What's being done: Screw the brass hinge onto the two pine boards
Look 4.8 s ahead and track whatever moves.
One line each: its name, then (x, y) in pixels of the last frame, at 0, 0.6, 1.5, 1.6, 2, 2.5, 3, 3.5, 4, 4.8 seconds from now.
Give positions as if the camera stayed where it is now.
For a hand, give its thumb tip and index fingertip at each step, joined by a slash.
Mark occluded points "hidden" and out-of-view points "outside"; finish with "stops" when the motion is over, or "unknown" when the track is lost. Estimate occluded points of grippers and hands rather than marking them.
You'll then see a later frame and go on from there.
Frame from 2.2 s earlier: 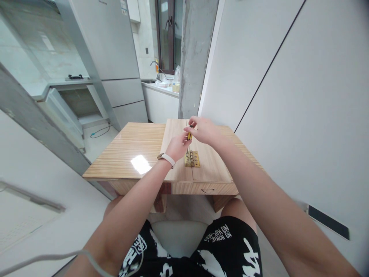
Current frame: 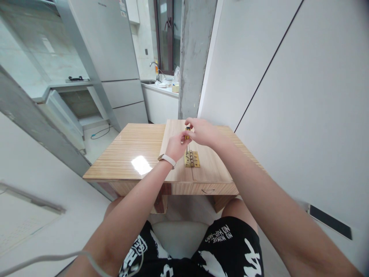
right hand: (185, 131)/(186, 128) (191, 130)/(193, 131) (190, 132)/(186, 132) (190, 132)/(189, 133) (184, 131)/(193, 132) (185, 128)/(193, 130) (191, 132)/(186, 133) (183, 133)/(191, 133) (180, 129)/(190, 132) (189, 132)/(187, 133)

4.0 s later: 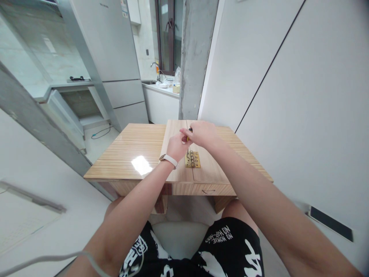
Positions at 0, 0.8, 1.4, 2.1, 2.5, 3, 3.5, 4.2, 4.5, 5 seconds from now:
left hand: (192, 140)/(191, 140) (191, 140)/(192, 140) (194, 141)/(190, 140) (190, 141)/(190, 141) (190, 142)/(191, 141) (191, 143)/(193, 138) (196, 147)/(193, 144) (191, 144)/(191, 144) stops
right hand: (182, 129)/(191, 132) (191, 132)/(189, 134) (188, 128)/(194, 132) (191, 135)/(186, 135) (191, 135)/(188, 135) (191, 135)/(191, 135) (190, 135)/(196, 138) (189, 136)/(187, 134) (186, 135)/(188, 135) (188, 133)/(191, 132)

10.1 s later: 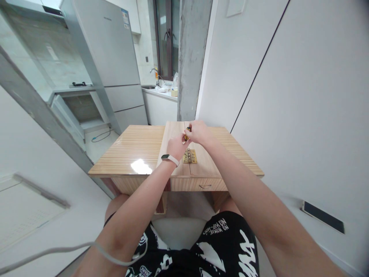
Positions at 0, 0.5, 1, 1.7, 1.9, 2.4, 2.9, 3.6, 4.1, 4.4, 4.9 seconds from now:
yellow and black screwdriver: (186, 138) (185, 136) (184, 137) (185, 138) (185, 137) (186, 137) (184, 136) (187, 138) (183, 134) (195, 135) (212, 145)
small dark screw: hidden hidden hidden hidden hidden hidden hidden hidden (172, 143) (173, 144) (187, 144)
left hand: (190, 140)/(188, 139) (188, 139)/(189, 138) (185, 140)/(187, 140) (188, 139)/(189, 137) (188, 139)/(190, 137) (187, 139)/(190, 137) (186, 138)/(188, 137) (189, 137)/(191, 137) (169, 143)/(167, 144) (174, 144)/(171, 143) (186, 144)/(187, 143)
right hand: (186, 130)/(189, 131) (184, 131)/(183, 130) (183, 129)/(184, 133) (184, 130)/(185, 132) (182, 130)/(186, 132) (185, 129)/(189, 132) (185, 131)/(181, 130) (185, 129)/(185, 129) (181, 132)/(180, 130) (196, 130)/(195, 125) (213, 140)/(212, 135)

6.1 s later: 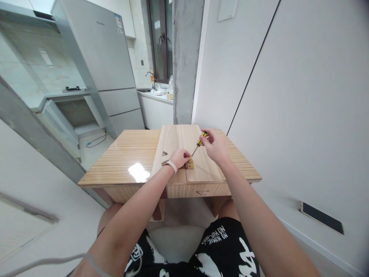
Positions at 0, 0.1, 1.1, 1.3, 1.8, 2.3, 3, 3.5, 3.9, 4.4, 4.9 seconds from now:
yellow and black screwdriver: (199, 143) (197, 142) (192, 140) (192, 141) (191, 140) (191, 142) stops
left hand: (191, 159)/(191, 158) (190, 159)/(190, 158) (190, 159)/(190, 155) (192, 151)/(190, 145) (193, 146)/(192, 141) (192, 148)/(195, 143) (193, 148)/(195, 143) (197, 149)/(195, 144) (194, 149)/(196, 146) (196, 150)/(196, 143) (193, 149)/(196, 144)
right hand: (201, 137)/(201, 132) (198, 137)/(198, 132) (192, 135)/(191, 133) (190, 134)/(193, 134) (188, 134)/(192, 135) (192, 138)/(190, 137) (193, 139)/(189, 138) (191, 134)/(196, 138) (195, 138)/(193, 137) (191, 135)/(193, 137) (193, 138)/(190, 136)

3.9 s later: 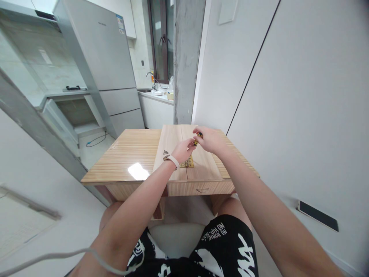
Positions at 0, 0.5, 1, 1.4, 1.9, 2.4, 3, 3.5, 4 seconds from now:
right hand: (196, 137)/(194, 135) (193, 134)/(194, 136) (194, 137)/(191, 135) (196, 137)/(192, 136) (193, 134)/(198, 137) (198, 138)/(197, 138) (195, 132)/(203, 139) (198, 139)/(193, 137) (194, 135)/(199, 140)

